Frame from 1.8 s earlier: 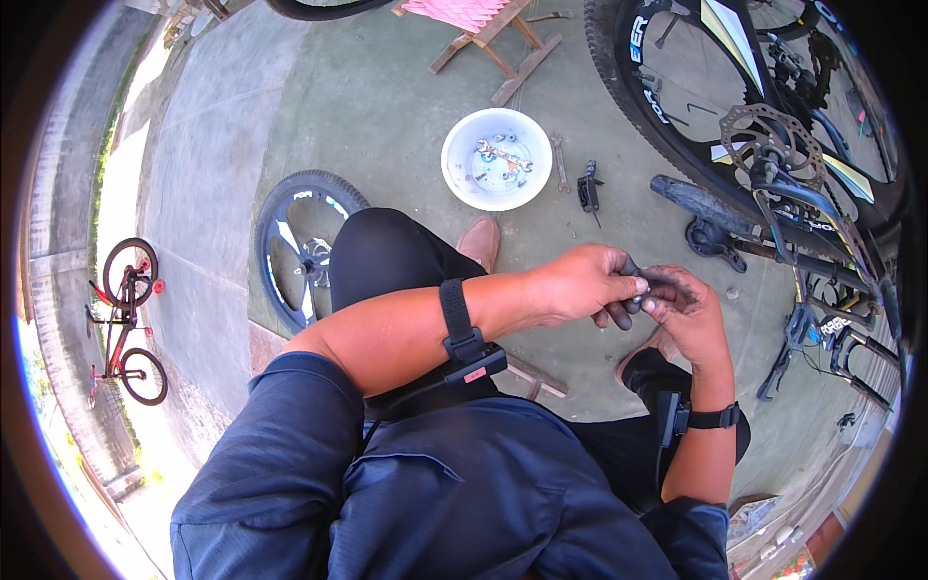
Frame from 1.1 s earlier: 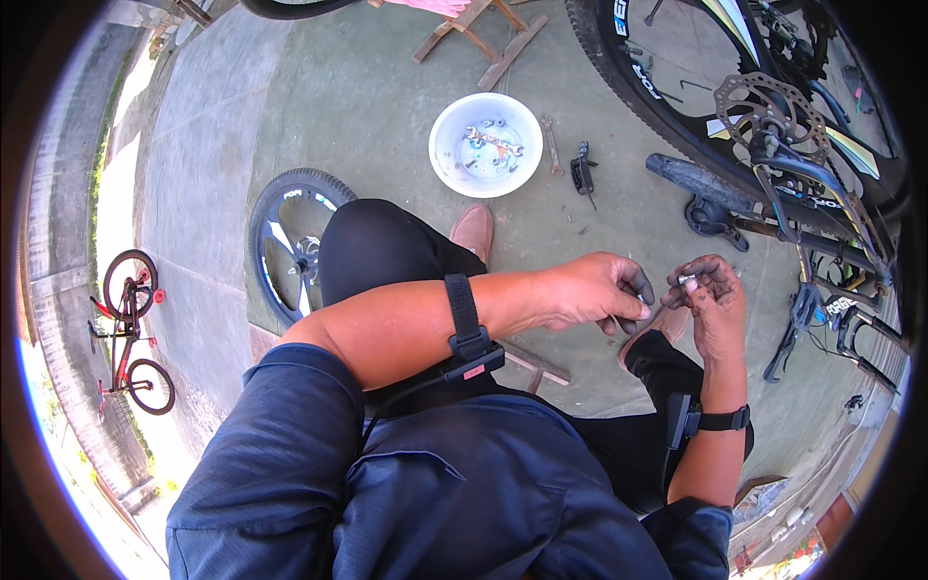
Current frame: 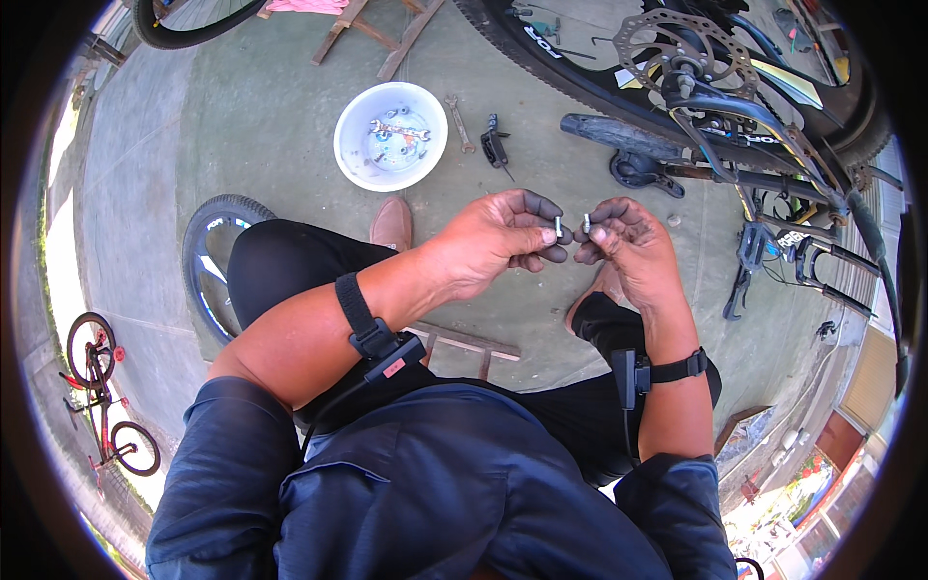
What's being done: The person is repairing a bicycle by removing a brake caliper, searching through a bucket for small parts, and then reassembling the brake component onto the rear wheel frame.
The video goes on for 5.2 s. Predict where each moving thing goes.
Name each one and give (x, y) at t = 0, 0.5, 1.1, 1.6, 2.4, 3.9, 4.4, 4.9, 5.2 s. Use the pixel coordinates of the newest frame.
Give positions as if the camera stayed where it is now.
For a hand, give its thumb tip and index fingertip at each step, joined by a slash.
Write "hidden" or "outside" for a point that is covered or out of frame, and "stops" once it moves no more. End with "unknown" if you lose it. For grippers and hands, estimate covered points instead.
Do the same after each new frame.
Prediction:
short silver bolt: (587, 223) (581, 220) hidden hidden hidden hidden (518, 265) (527, 314) (521, 319)
short silver bolt: hidden hidden hidden hidden hidden (351, 78) (521, 265) (501, 308) (473, 300)
left hand: (552, 232)/(557, 218) (548, 229)/(554, 214) (546, 207)/(545, 212) (334, 107)/(333, 106) (379, 144)/(382, 135) (349, 87)/(347, 87) (516, 273)/(512, 259) (501, 312)/(495, 301) (478, 298)/(472, 293)
right hand: (594, 228)/(593, 214) (588, 225)/(586, 211) (575, 239)/(575, 227) (573, 220)/(571, 209) (573, 190)/(571, 196) (554, 210)/(550, 199) (532, 270)/(526, 257) (532, 321)/(532, 307) (524, 325)/(528, 313)

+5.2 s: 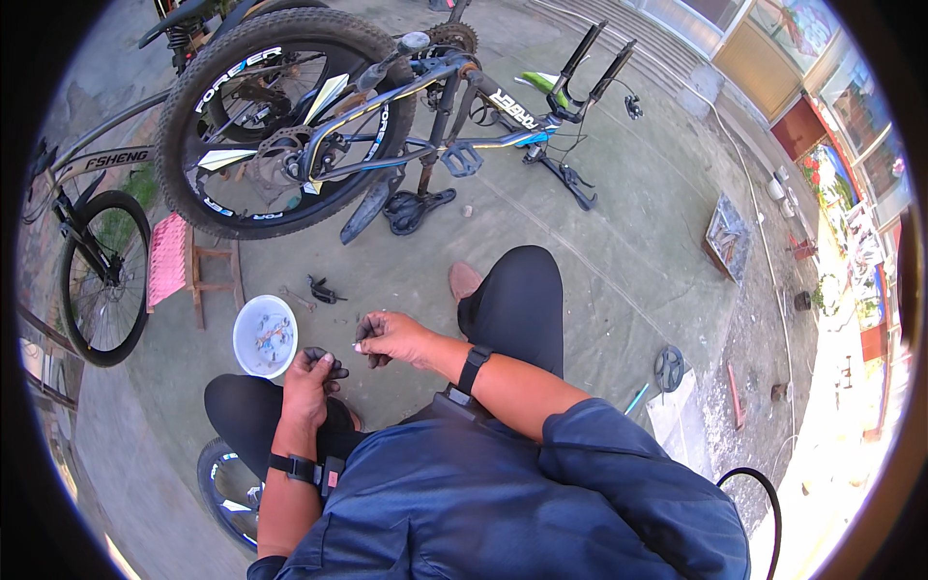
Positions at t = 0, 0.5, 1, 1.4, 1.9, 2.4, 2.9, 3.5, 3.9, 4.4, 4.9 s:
short silver bolt: (355, 345) (360, 326) (366, 333) (370, 327) (394, 293) (360, 302) (357, 301) (355, 306) (359, 304) (355, 300) (352, 165)
short silver bolt: (329, 360) (328, 351) (333, 357) (335, 355) (346, 342) (323, 349) (323, 347) (323, 345) (322, 345) (316, 354) (278, 323)
left hand: (329, 356)/(326, 357) (322, 351)/(325, 351) (328, 361)/(327, 354) (331, 358)/(333, 353) (334, 342)/(344, 346) (321, 349)/(322, 346) (320, 349)/(321, 344) (318, 348)/(321, 342) (317, 347)/(322, 344) (310, 354)/(314, 353) (274, 321)/(279, 321)
right hand: (358, 346)/(359, 339) (364, 324)/(360, 321) (370, 329)/(362, 324) (377, 326)/(373, 320) (396, 299)/(397, 293) (364, 305)/(365, 298) (362, 301)/(356, 297) (362, 306)/(354, 299) (365, 302)/(358, 299) (359, 302)/(359, 293) (354, 166)/(355, 164)

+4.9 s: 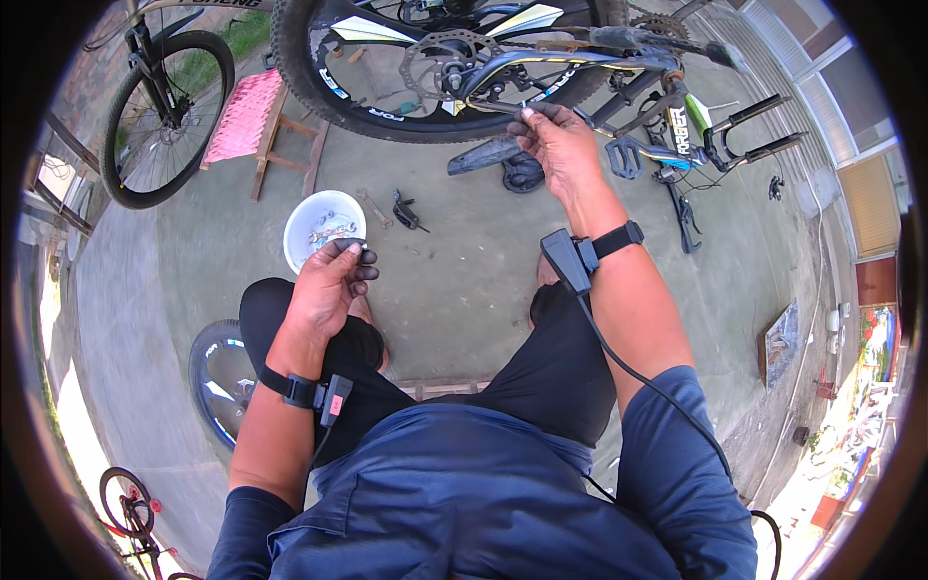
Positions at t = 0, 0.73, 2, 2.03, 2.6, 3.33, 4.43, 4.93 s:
short silver bolt: (525, 107) (511, 77) (510, 75) (512, 75) (487, 103) (512, 116) (501, 78) (504, 69)
short silver bolt: (360, 246) (389, 242) (388, 243) (389, 241) (487, 132) (503, 134) (493, 107) (501, 102)
left hand: (356, 244)/(362, 244) (381, 238)/(386, 241) (377, 235)/(383, 238) (377, 233)/(384, 235) (480, 108)/(492, 112) (498, 111)/(508, 114) (491, 80)/(497, 87) (499, 75)/(503, 81)
right hand: (528, 111)/(527, 108) (513, 76)/(512, 77) (513, 76)/(502, 83) (513, 76)/(503, 84) (496, 108)/(492, 109) (520, 120)/(513, 109) (525, 57)/(514, 57) (521, 59)/(510, 57)

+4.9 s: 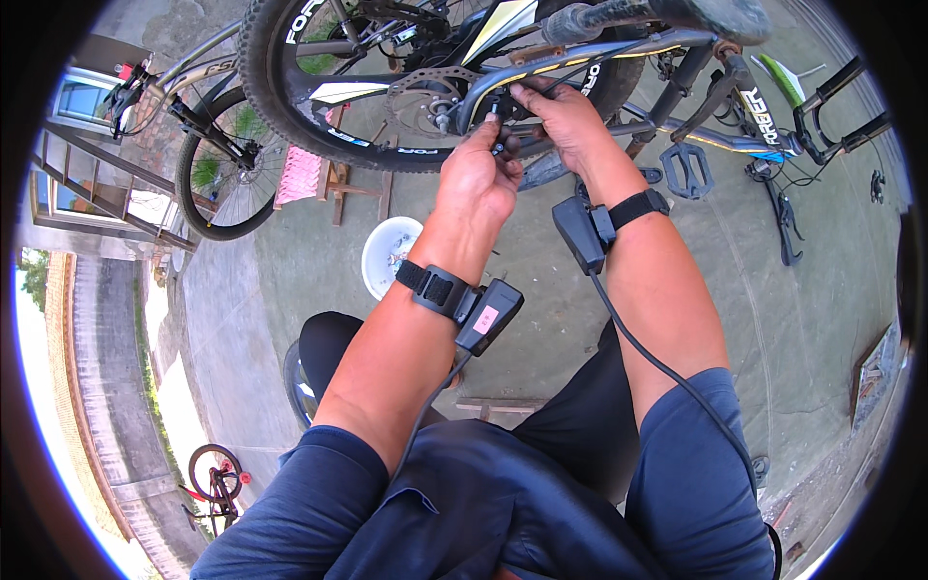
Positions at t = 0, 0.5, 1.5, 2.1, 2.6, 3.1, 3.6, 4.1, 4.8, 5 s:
left hand: (490, 118)/(496, 123) (495, 117)/(501, 119) (493, 113)/(501, 115) (494, 108)/(507, 105) (499, 101)/(509, 104) (488, 107)/(503, 107) (502, 102)/(510, 105) (491, 103)/(499, 104) (493, 107)/(508, 109) (485, 108)/(502, 109)

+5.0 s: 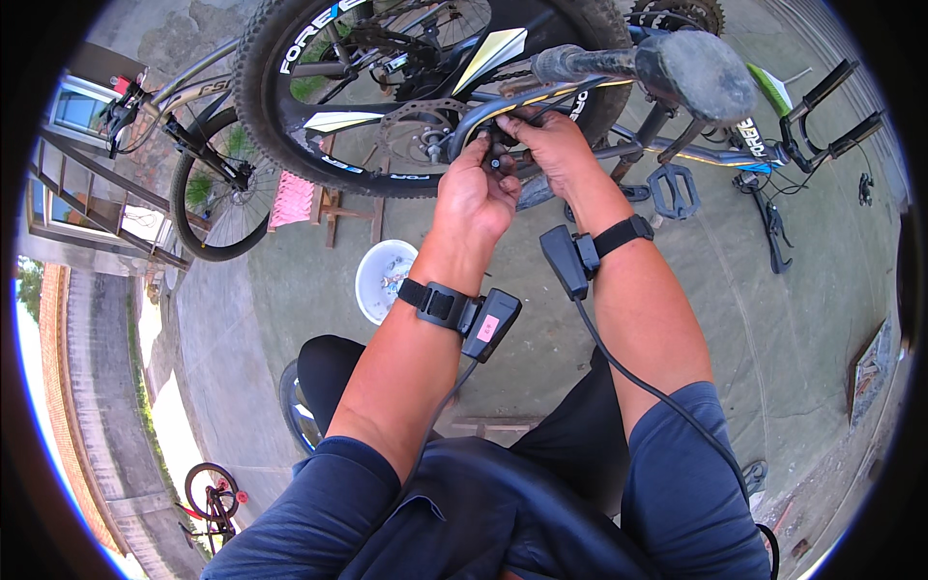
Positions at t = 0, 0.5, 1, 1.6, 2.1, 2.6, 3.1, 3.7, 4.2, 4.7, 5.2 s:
short silver bolt: (496, 162) (499, 166) (503, 162) (493, 164) (496, 163) (452, 224) (465, 260) (491, 179) (492, 168) (494, 164) (502, 161)
left hand: (478, 138)/(495, 139) (482, 139)/(497, 140) (482, 135)/(495, 137) (481, 135)/(491, 137) (484, 135)/(492, 138) (448, 222)/(455, 208) (453, 254)/(459, 257) (413, 259)/(425, 261) (403, 261)/(414, 263) stops
right hand: (502, 121)/(496, 118) (504, 122)/(498, 117) (505, 121)/(498, 118) (506, 119)/(499, 116) (505, 121)/(498, 118) (521, 142)/(524, 138) (469, 267)/(473, 256) (492, 184)/(499, 184) (492, 168)/(498, 169) (494, 162)/(500, 166) (502, 161)/(503, 165)

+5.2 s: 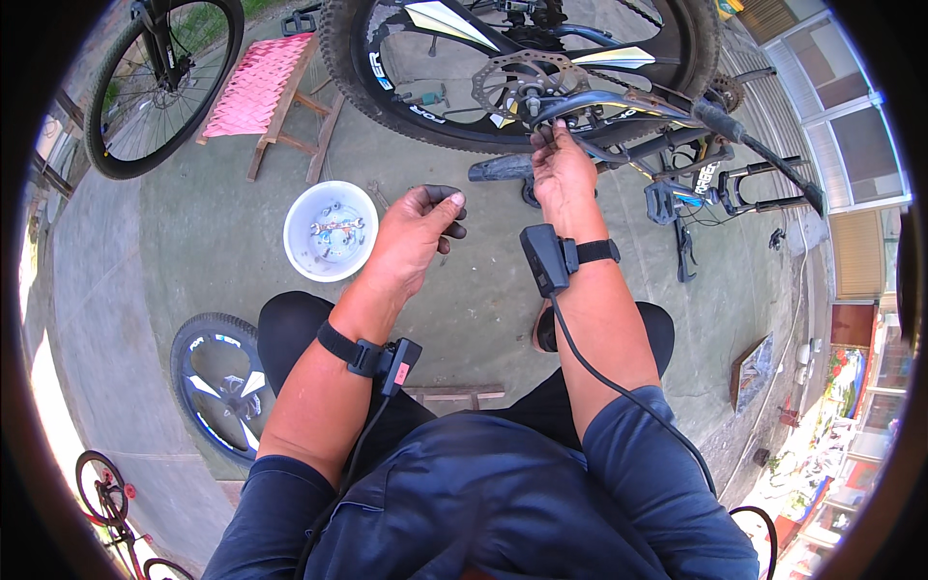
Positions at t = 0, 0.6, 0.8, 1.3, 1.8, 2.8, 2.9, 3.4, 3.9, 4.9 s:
left hand: (461, 198)/(458, 201) (461, 202)/(459, 205) (462, 203)/(461, 204) (465, 207)/(461, 205) (469, 202)/(468, 202) (540, 123)/(549, 130) (538, 121)/(550, 128) (538, 119)/(548, 124) (541, 122)/(554, 127) (550, 117)/(559, 124)
right hand: (557, 123)/(553, 127) (560, 123)/(549, 125) (557, 122)/(549, 126) (559, 122)/(550, 127) (557, 123)/(547, 129) (555, 121)/(552, 134) (552, 121)/(551, 136) (587, 110)/(582, 91) (579, 102)/(570, 89) (579, 102)/(569, 88)

